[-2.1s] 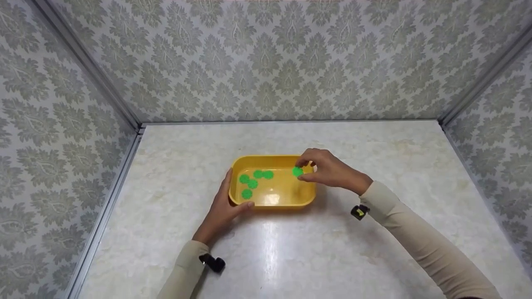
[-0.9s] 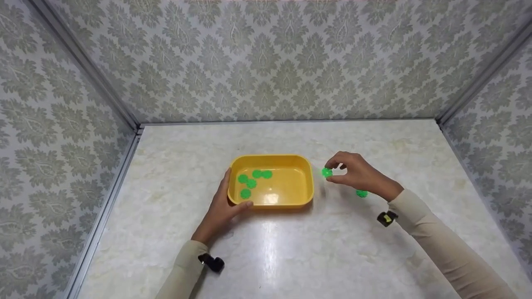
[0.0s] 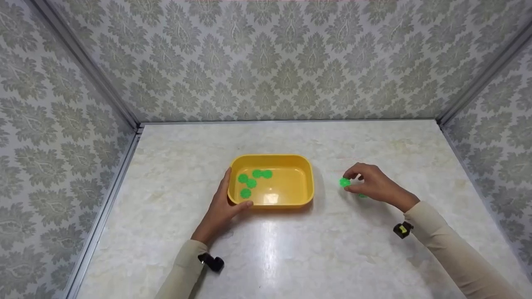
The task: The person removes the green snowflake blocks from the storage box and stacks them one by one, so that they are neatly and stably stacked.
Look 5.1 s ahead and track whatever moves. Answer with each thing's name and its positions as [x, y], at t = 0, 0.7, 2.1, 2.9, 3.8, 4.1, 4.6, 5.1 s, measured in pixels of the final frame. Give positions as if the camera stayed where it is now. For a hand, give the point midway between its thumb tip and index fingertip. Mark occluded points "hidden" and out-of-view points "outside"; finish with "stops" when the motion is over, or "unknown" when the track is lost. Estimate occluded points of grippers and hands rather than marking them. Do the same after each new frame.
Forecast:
green snowflake block: [344, 183] [355, 186] [362, 191] stops
right hand: [338, 183] [349, 186] [355, 191] [354, 190] [354, 187] [348, 181] [332, 174] [317, 170]

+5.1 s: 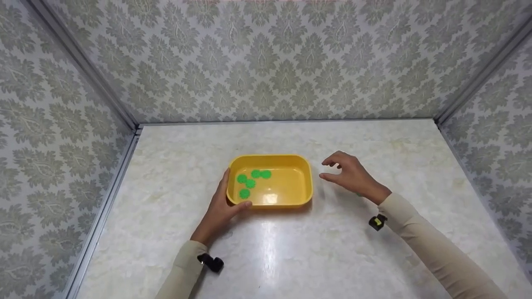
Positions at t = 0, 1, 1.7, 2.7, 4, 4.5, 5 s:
right hand: [315, 170] [287, 168] [271, 170] [263, 174] [263, 180] [265, 184] [267, 182]

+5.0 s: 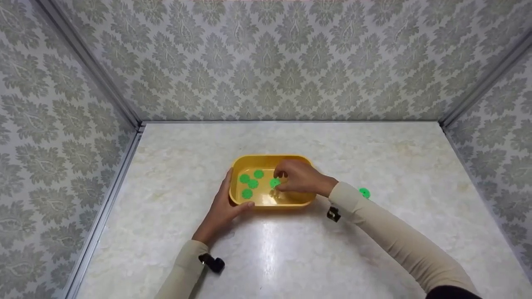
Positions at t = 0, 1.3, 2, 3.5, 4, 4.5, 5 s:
green snowflake block: [275, 183] [296, 183] [313, 181] [342, 181] [352, 185] [358, 188] [363, 191]
right hand: [270, 183] [292, 184] [308, 181] [336, 182] [346, 184] [352, 187] [357, 189]

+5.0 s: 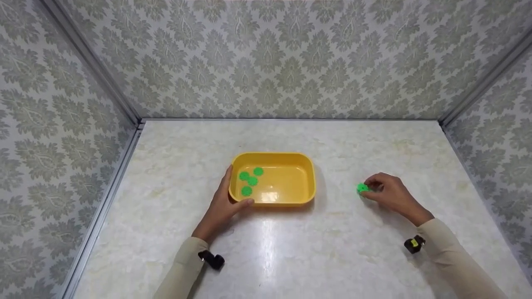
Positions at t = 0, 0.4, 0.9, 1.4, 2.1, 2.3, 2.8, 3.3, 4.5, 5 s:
right hand: [356, 187] [358, 188] [359, 189] [358, 189] [357, 184] [352, 182] [335, 173] [320, 170] [290, 168] [278, 170]

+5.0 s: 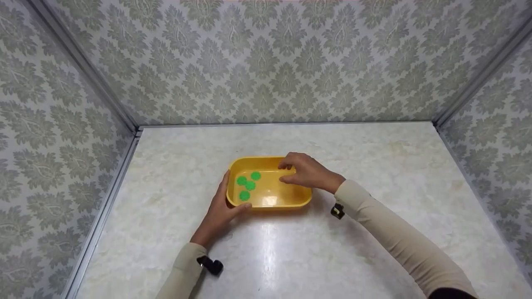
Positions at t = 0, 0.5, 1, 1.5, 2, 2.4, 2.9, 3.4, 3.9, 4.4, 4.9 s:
green snowflake block: [244, 196] [244, 196] [244, 196] [244, 196] [244, 196] [244, 195] [245, 194] [258, 187] [274, 183] [285, 179] [301, 176]
right hand: [275, 174] [264, 176] [254, 182] [248, 189] [244, 194] [243, 196] [243, 194] [255, 187] [270, 182] [281, 179] [296, 177]

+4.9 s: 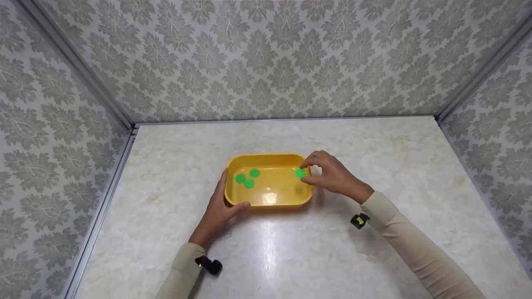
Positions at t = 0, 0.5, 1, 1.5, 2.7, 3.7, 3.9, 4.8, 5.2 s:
green snowflake block: [300, 174] [314, 173] [329, 175] [342, 180] [359, 186] [361, 189] stops
right hand: [295, 174] [309, 175] [323, 176] [336, 180] [352, 185] [356, 188] [355, 188] [351, 179] [331, 173]

